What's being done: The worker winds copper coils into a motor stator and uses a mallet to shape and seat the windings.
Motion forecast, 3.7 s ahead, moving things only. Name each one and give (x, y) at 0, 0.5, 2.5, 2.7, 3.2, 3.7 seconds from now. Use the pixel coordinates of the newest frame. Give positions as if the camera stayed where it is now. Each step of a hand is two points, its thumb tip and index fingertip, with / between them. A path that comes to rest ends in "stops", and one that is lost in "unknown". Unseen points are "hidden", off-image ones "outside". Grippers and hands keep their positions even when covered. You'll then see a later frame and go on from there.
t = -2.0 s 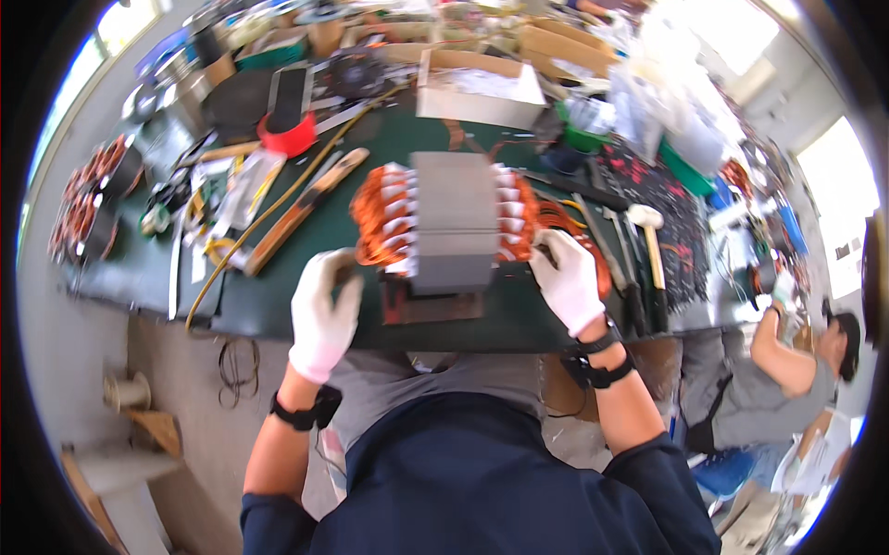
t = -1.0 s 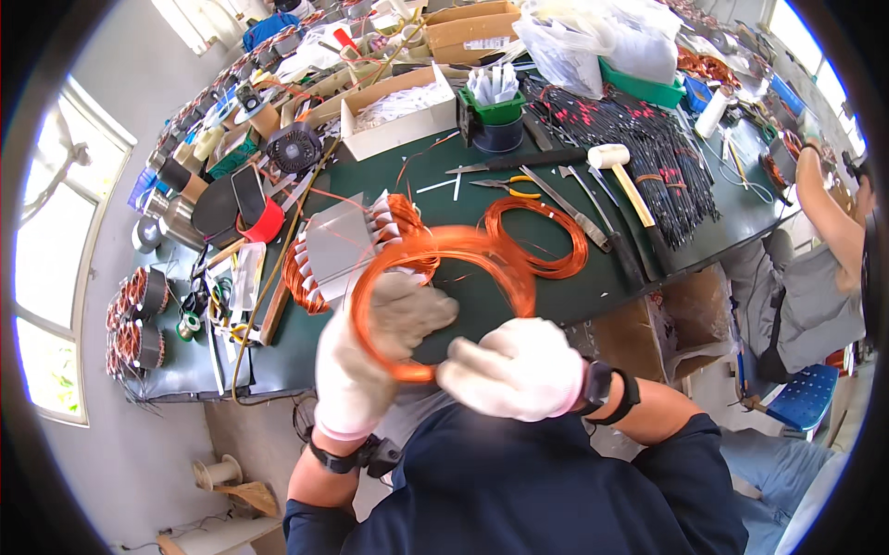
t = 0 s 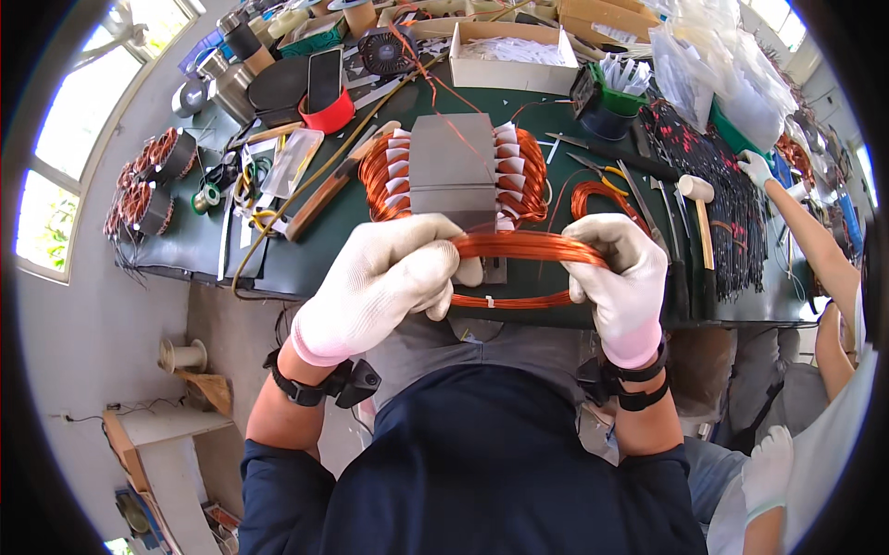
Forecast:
copper wire coil: (517, 266) (484, 239) (516, 248) (511, 255) (484, 292) (524, 263)
left hand: (453, 238)/(462, 265) (421, 230)/(442, 278) (397, 227)/(422, 238) (417, 234)/(453, 231) (473, 282)/(470, 268) (452, 263)/(454, 239)
right hand: (562, 258)/(565, 232) (511, 294)/(489, 234) (724, 346)/(729, 343) (621, 311)/(643, 284) (527, 276)/(498, 237) (485, 344)/(488, 310)

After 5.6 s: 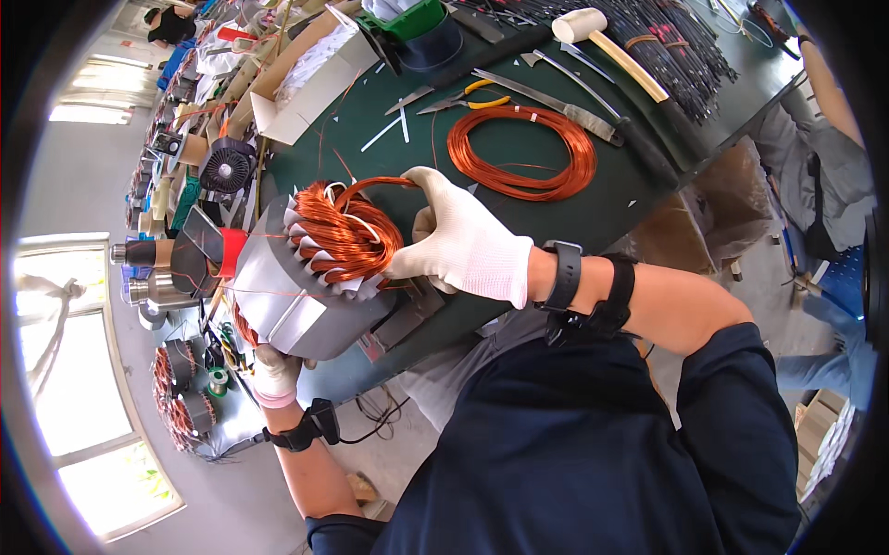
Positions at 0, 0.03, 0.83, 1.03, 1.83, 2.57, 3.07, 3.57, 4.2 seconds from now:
copper wire coil: (378, 187) (378, 188) (419, 183) hidden hidden hidden hidden hidden hidden
left hand: (260, 356)/(283, 305) (263, 353)/(281, 306) (295, 335)/(283, 296) (341, 338)/(310, 290) (355, 329)/(298, 286) (274, 276)/(284, 269) (293, 273)/(301, 261) (282, 268)/(289, 269) (287, 269)/(296, 264)
right hand: (387, 277)/(409, 196) (385, 278)/(407, 197) (382, 298)/(351, 240) (402, 303)/(366, 254) (418, 270)/(368, 207) (386, 173)/(382, 195) (389, 176)/(400, 189) (388, 166)/(371, 185) (393, 206)/(380, 211)

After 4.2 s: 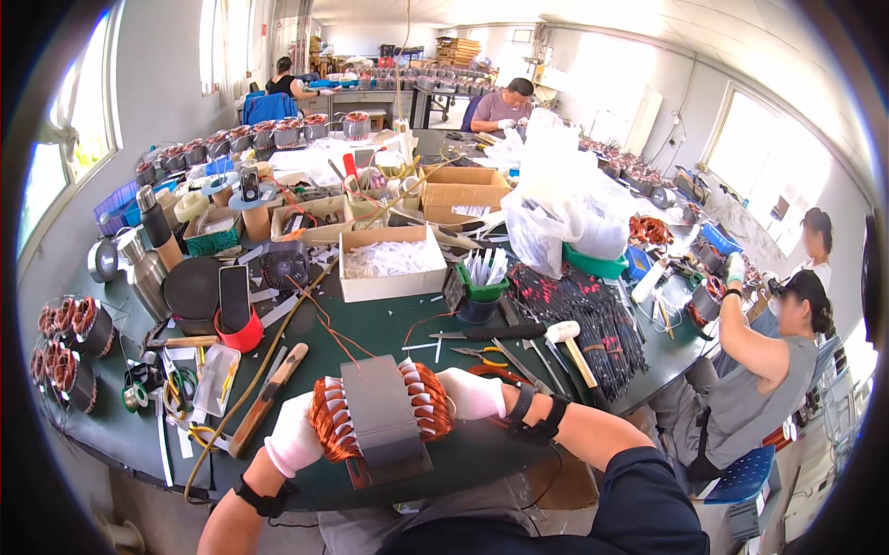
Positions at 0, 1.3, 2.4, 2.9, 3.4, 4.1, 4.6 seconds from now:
copper wire coil: hidden hidden (369, 395) (386, 395) hidden hidden (353, 385)
left hand: (325, 386)/(339, 389) (329, 404)/(347, 405) (364, 434)/(349, 420) (362, 434)/(350, 416) (330, 415)/(335, 398) (333, 405)/(352, 395) (358, 417)/(354, 412)
right hand: (430, 395)/(418, 394) (427, 371)/(422, 376) (420, 388)/(417, 391) (447, 406)/(442, 422) (453, 416)/(447, 405) (517, 329)/(515, 323) (528, 387)/(510, 376)

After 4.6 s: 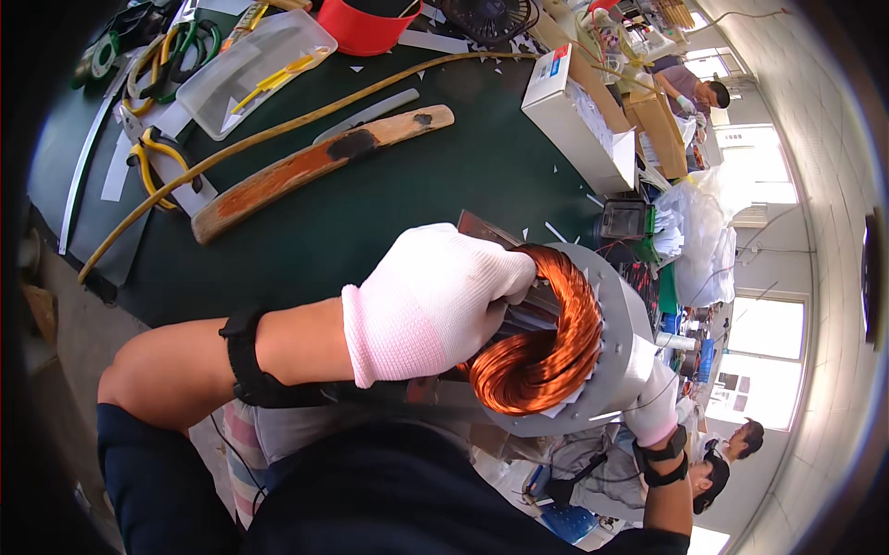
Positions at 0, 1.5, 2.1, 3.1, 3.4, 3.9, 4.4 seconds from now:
copper wire coil: (528, 259) (498, 285) (494, 284) (497, 279) (495, 280) (505, 280) (504, 279)
left hand: (491, 304)/(500, 299) (499, 297)/(526, 255) (496, 305)/(519, 264) (490, 297)/(512, 261) (491, 301)/(505, 268) (496, 296)/(515, 262) (500, 297)/(517, 262)
right hand: (621, 379)/(621, 357) (627, 412)/(635, 387) (628, 413)/(639, 396) (611, 387)/(605, 363) (622, 408)/(629, 388) (607, 390)/(603, 373) (607, 392)/(598, 370)

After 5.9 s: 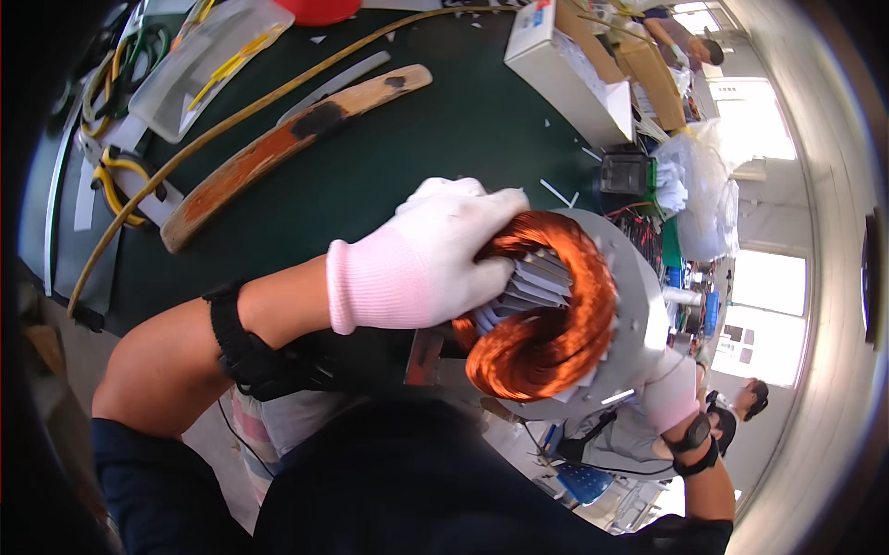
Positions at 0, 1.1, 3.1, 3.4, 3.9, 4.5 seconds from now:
copper wire coil: (493, 247) (567, 316) hidden hidden hidden hidden
white insulation paper strip: hidden hidden hidden (648, 176) (720, 248) (556, 437)
left hand: (492, 265)/(512, 224) (457, 304)/(441, 257) (329, 297)/(327, 263) (322, 290)/(329, 248) (319, 341)/(304, 297) (534, 436)/(552, 433)
right hand: (634, 368)/(645, 358) (571, 283)/(574, 264) (665, 204)/(675, 189) (665, 170)/(666, 163) (724, 276)/(728, 263) (545, 444)/(585, 439)

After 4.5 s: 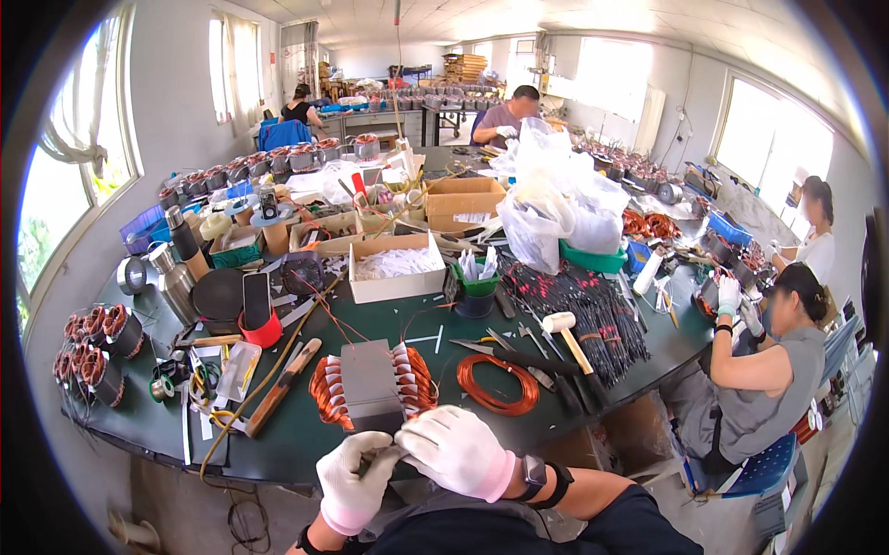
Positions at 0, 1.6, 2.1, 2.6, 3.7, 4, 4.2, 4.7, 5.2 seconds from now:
left hand: (388, 453)/(383, 442) (334, 428)/(318, 390) (309, 413)/(308, 390) (301, 420)/(303, 398) (290, 410)/(296, 394) (293, 418)/(295, 395) (291, 418)/(292, 396) (293, 419)/(294, 398) (299, 424)/(300, 402)
right hand: (411, 460)/(399, 436) (416, 414)/(412, 412) (405, 413)/(400, 413) (402, 405)/(392, 398) (397, 407)/(397, 408) (393, 409)/(397, 408) (396, 402)/(398, 406) (401, 413)/(403, 406) (405, 417)/(402, 409)

